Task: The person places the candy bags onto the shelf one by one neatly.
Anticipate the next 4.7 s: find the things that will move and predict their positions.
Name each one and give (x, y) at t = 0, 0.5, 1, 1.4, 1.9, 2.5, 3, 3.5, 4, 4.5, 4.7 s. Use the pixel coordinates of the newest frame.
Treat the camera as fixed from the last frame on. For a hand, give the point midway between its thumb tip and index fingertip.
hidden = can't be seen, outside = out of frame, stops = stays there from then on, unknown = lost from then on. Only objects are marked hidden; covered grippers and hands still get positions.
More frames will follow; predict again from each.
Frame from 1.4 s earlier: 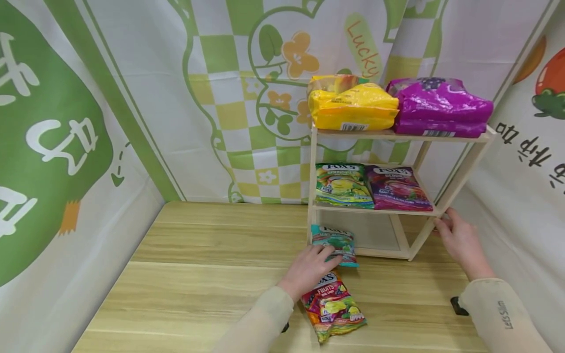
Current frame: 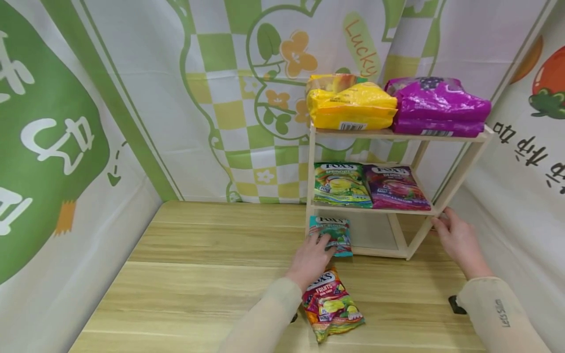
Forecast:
left hand: (322, 250) (323, 251) (320, 255) (319, 255) (320, 253) (314, 238) (298, 220) (302, 210) stops
right hand: (423, 211) (423, 211) (422, 211) (423, 211) (423, 210) (423, 212) (424, 211) (423, 211) (423, 211) (422, 213) (418, 227)

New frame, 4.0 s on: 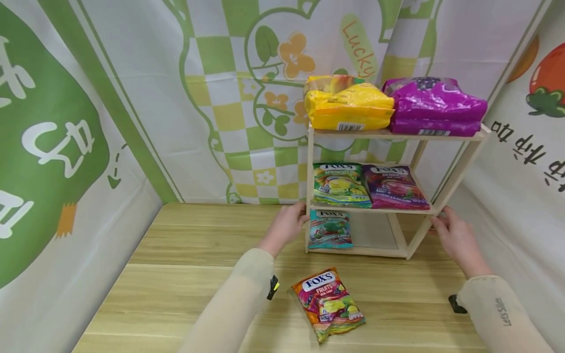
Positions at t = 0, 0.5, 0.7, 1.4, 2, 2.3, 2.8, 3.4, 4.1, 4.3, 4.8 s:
right hand: (422, 211) (421, 212) (418, 226) (367, 267) (344, 290) (339, 295) (335, 298) (334, 301) stops

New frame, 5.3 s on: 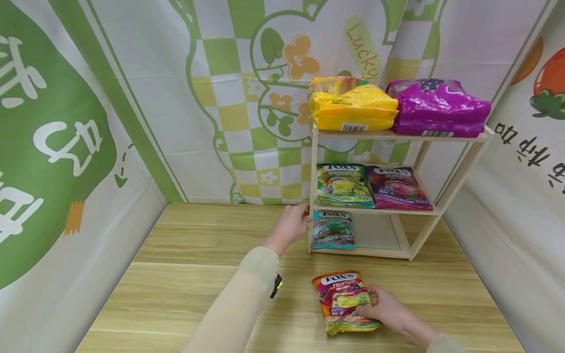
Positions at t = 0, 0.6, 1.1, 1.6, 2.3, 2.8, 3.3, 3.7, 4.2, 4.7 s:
red and orange Fox's Fruits candy bag: (346, 302) (360, 292) (373, 281) (380, 274) (387, 269) (387, 265) (386, 261) (385, 256) (385, 255) (382, 252)
right hand: (348, 297) (362, 288) (373, 277) (382, 271) (388, 266) (387, 260) (390, 258) (393, 256) (387, 263) (382, 262)

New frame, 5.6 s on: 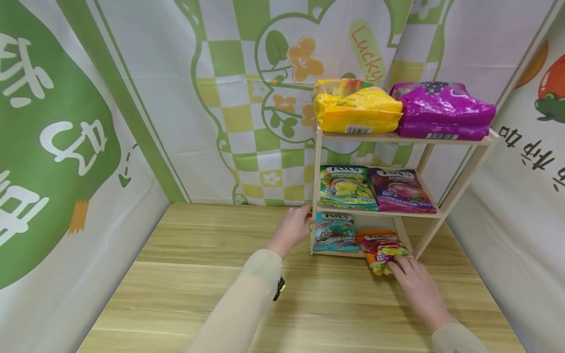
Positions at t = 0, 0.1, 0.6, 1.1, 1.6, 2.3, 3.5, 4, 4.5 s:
red and orange Fox's Fruits candy bag: (383, 251) (383, 251) (384, 250) (382, 248) (382, 245) (381, 240) stops
right hand: (385, 265) (384, 265) (384, 265) (380, 263) (377, 263) (371, 262) (367, 258) stops

